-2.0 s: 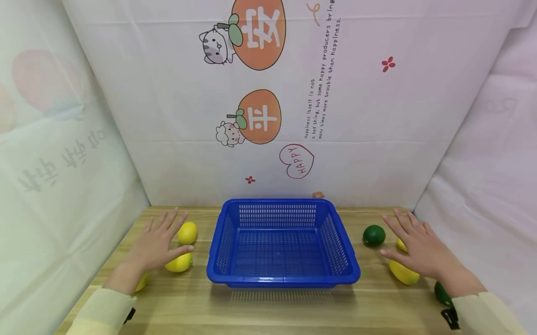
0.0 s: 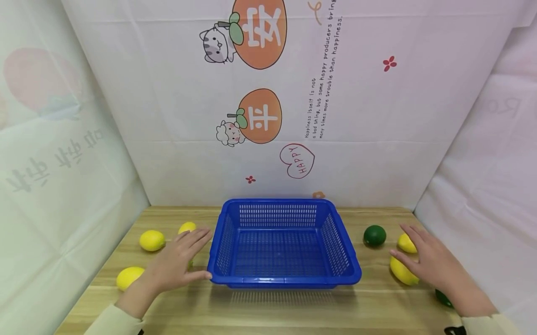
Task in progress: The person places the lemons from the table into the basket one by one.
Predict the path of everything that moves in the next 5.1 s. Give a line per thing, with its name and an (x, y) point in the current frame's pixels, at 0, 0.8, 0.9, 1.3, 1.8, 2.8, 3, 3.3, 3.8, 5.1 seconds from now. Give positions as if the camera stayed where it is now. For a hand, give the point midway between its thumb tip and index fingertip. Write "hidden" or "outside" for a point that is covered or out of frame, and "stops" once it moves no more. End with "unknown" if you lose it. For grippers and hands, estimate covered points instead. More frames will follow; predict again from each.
yellow lemon: (404, 270) (404, 270) (404, 270) (404, 270) (404, 270) (400, 265) (400, 265) (400, 265) (400, 265) (391, 251)
left hand: (218, 253) (223, 263) stops
right hand: (402, 238) (406, 248) (406, 248) (403, 252) (402, 256) (399, 257) (399, 257) (400, 258) (400, 262) (393, 249)

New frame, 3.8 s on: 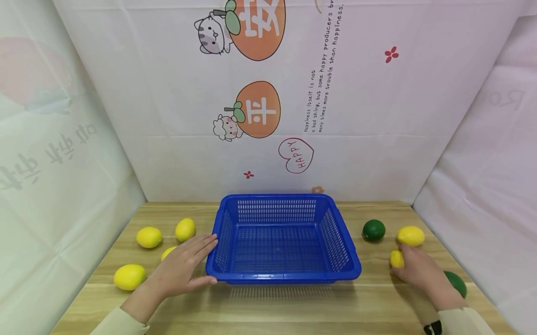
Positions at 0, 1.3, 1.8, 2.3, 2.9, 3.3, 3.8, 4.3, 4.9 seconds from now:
yellow lemon: (400, 261) (392, 246) (385, 238) (380, 233) (370, 227) (363, 225) (350, 226) (337, 228) (315, 232)
right hand: (400, 258) (394, 244) (388, 237) (383, 232) (373, 226) (366, 224) (353, 224) (339, 225) (318, 232)

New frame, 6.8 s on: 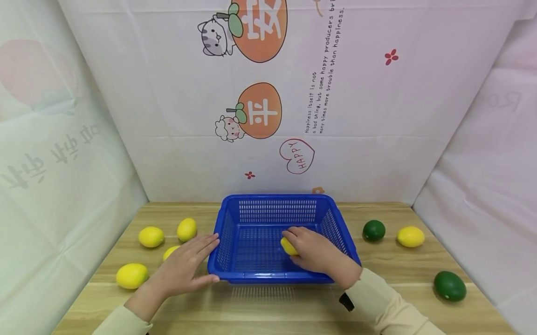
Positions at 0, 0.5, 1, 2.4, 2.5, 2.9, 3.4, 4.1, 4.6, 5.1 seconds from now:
yellow lemon: (290, 246) (276, 243) (272, 254) stops
right hand: (291, 246) (290, 243) (296, 240) (340, 227) (345, 226) (363, 225) (383, 226) (414, 240) (429, 247) (435, 254)

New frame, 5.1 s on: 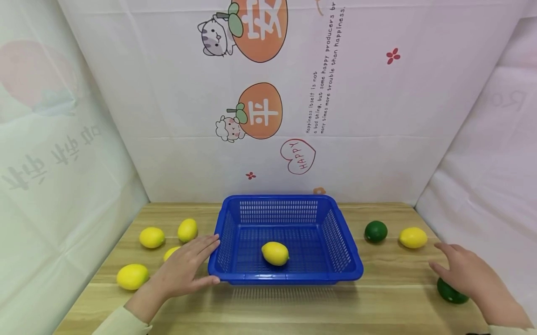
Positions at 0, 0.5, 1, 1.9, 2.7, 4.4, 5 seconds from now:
dark green lemon: (453, 289) (453, 289) (453, 289) (449, 284) (448, 284) (419, 251) (405, 243)
right hand: (438, 255) (436, 265) (434, 269) (443, 279) (445, 281) (414, 250) (401, 240)

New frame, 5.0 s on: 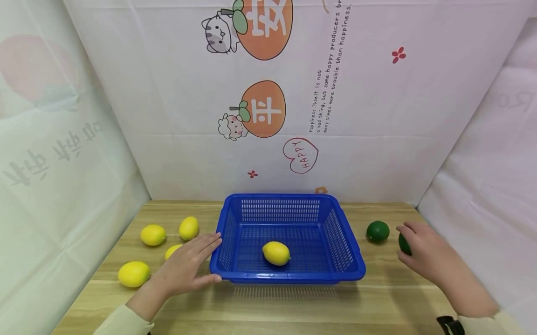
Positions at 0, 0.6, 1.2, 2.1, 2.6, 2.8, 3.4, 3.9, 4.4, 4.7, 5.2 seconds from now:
dark green lemon: (409, 244) (397, 236) (380, 233) (354, 231) (336, 231) (331, 232) (318, 235) (309, 240) (303, 242) stops
right hand: (404, 241) (392, 232) (377, 230) (349, 227) (333, 229) (327, 229) (313, 233) (304, 239) (299, 241) stops

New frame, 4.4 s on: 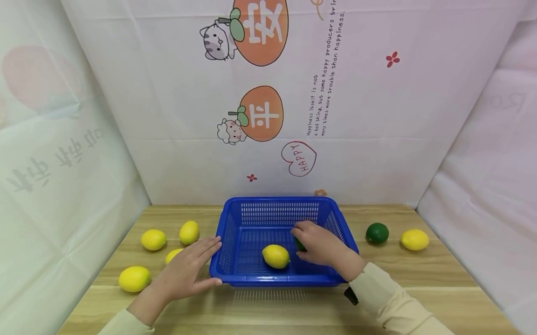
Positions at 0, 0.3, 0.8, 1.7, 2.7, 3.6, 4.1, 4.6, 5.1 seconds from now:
dark green lemon: (303, 244) (303, 245) (304, 248) (324, 260) stops
right hand: (299, 243) (298, 244) (298, 245) (306, 239) (340, 216) (369, 213) (372, 219) (370, 224) (371, 229)

